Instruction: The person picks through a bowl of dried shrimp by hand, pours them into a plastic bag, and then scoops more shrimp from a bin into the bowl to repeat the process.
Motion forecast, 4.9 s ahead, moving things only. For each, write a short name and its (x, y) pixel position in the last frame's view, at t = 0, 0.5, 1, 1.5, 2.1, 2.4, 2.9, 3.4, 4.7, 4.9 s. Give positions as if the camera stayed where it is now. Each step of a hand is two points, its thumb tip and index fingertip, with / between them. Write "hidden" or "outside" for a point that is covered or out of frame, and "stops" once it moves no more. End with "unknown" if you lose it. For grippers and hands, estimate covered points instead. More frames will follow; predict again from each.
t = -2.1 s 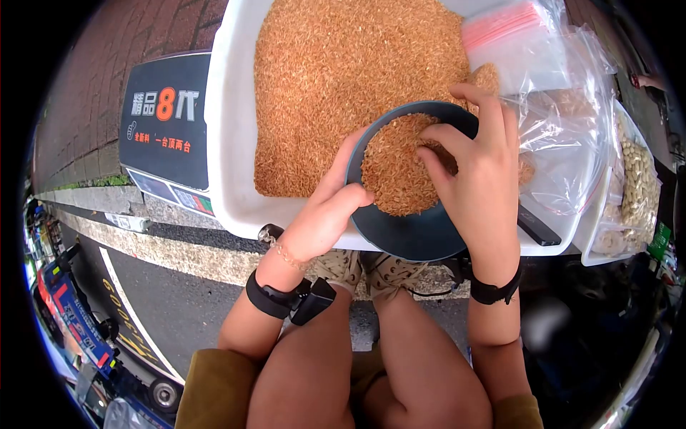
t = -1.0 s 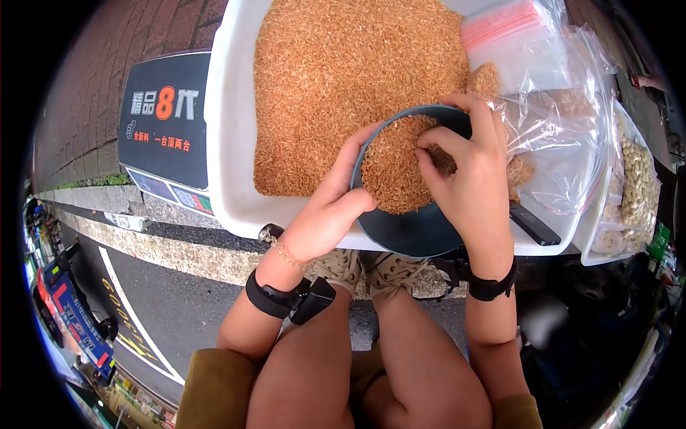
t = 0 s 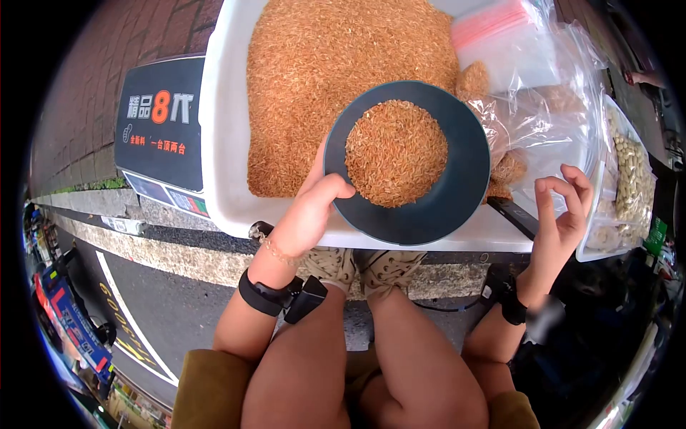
dark teal bowl: (406, 162) (396, 158) (403, 158) (386, 129) (383, 131) (383, 128) (386, 128) (385, 126) (378, 123) (379, 122)
left hand: (348, 185)/(353, 128) (332, 175)/(350, 152) (338, 176)/(349, 141) (346, 173)/(323, 112) (339, 176)/(319, 115) (341, 180)/(320, 117) (342, 179)/(328, 122) (340, 177)/(320, 116) (336, 168)/(329, 125) (342, 170)/(333, 121)
right hand: (539, 183)/(545, 181) (566, 210)/(570, 209) (545, 193)/(553, 173) (411, 185)/(428, 133) (414, 186)/(436, 127) (411, 182)/(429, 128) (415, 180)/(428, 135) (411, 176)/(429, 131) (406, 176)/(420, 130) (406, 177)/(422, 130)

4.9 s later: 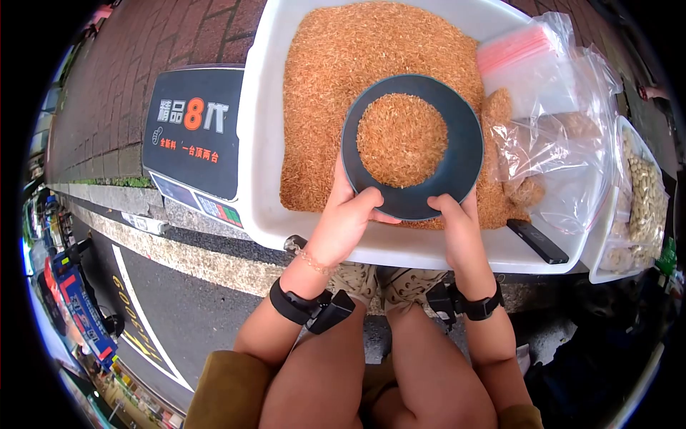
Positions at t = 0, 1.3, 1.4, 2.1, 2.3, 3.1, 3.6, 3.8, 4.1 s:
dark teal bowl: (412, 147) (413, 149) (413, 149) (409, 169) (411, 161) (415, 154) (415, 153) (415, 152) (419, 159)
left hand: (377, 192)/(369, 144) (372, 193)/(363, 143) (372, 193)/(362, 142) (354, 185)/(350, 135) (362, 179)/(354, 139) (372, 194)/(359, 142) (372, 196)/(359, 142) (371, 196)/(347, 138) (372, 198)/(355, 138)
right hand: (435, 200)/(450, 156) (432, 202)/(452, 156) (433, 201)/(452, 157) (449, 195)/(451, 164) (447, 193)/(459, 153) (441, 203)/(459, 154) (447, 203)/(462, 155) (446, 206)/(464, 154) (457, 193)/(487, 149)

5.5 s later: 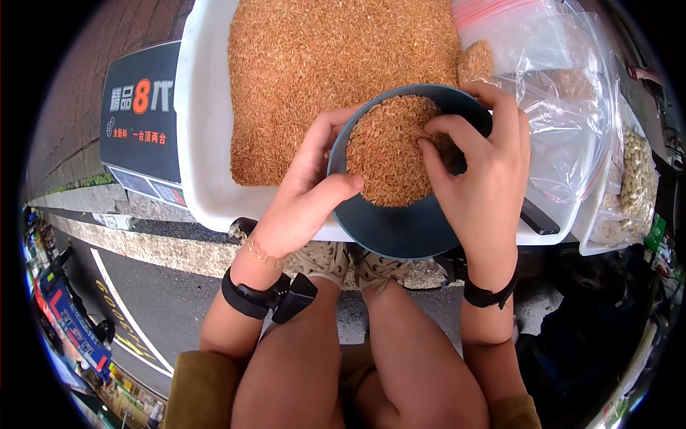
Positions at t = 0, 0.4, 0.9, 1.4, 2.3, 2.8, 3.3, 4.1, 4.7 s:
dark teal bowl: (414, 172) (414, 171) (414, 169) (414, 167) (395, 138) (392, 133) (390, 128) (369, 98) (371, 99)
left hand: (361, 177)/(367, 113) (361, 178)/(367, 111) (358, 179)/(365, 110) (354, 175)/(358, 110) (333, 160)/(321, 102) (328, 154)/(329, 107) (326, 159)/(315, 98) (325, 159)/(301, 94) (327, 163)/(303, 98)
right hand: (445, 140)/(449, 129) (444, 142)/(447, 133) (456, 151)/(459, 141) (480, 173)/(486, 170) (583, 175)/(585, 178) (567, 199)/(567, 200) (564, 189)/(562, 189) (408, 170)/(445, 101) (405, 168)/(430, 100)

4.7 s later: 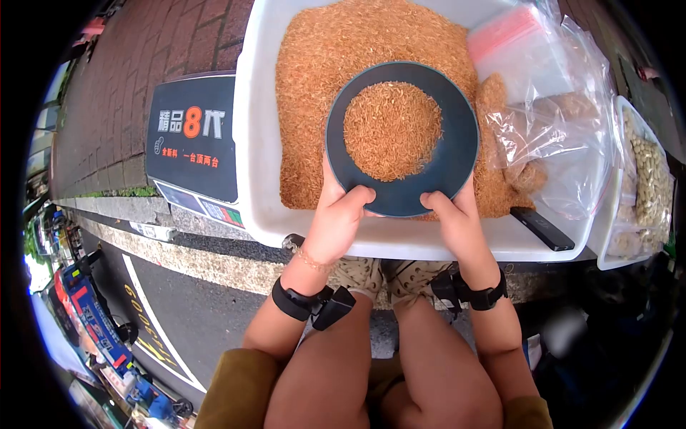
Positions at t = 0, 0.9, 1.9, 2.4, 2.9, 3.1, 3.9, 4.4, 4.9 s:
dark teal bowl: (402, 139) (404, 144) (415, 156) (406, 148) (404, 144) stops
right hand: (431, 196)/(450, 138) (435, 190)/(451, 143) (442, 196)/(457, 147) (438, 191)/(448, 147) (440, 198)/(448, 152) (441, 195)/(446, 153) (438, 190)/(452, 137) stops

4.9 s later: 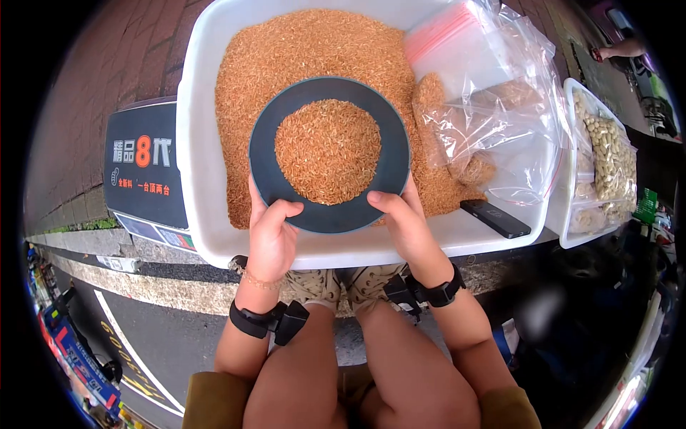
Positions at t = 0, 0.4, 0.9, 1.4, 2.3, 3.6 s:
dark teal bowl: (329, 154) (327, 155) (502, 128) (635, 128) (610, 94) (381, 14)
clear plastic zip bag: (499, 142) (499, 142) (499, 142) (492, 131) (487, 144) (521, 152)
left hand: (294, 203)/(273, 154) (294, 202)/(283, 158) (446, 158)/(413, 92) (560, 96)/(557, 81) (542, 102)/(545, 100) (316, 224)/(313, 200)
right hand: (371, 192)/(382, 139) (479, 156)/(481, 110) (531, 197)/(531, 151) (629, 171)/(630, 147) (614, 150)/(658, 119) (417, 49)/outside

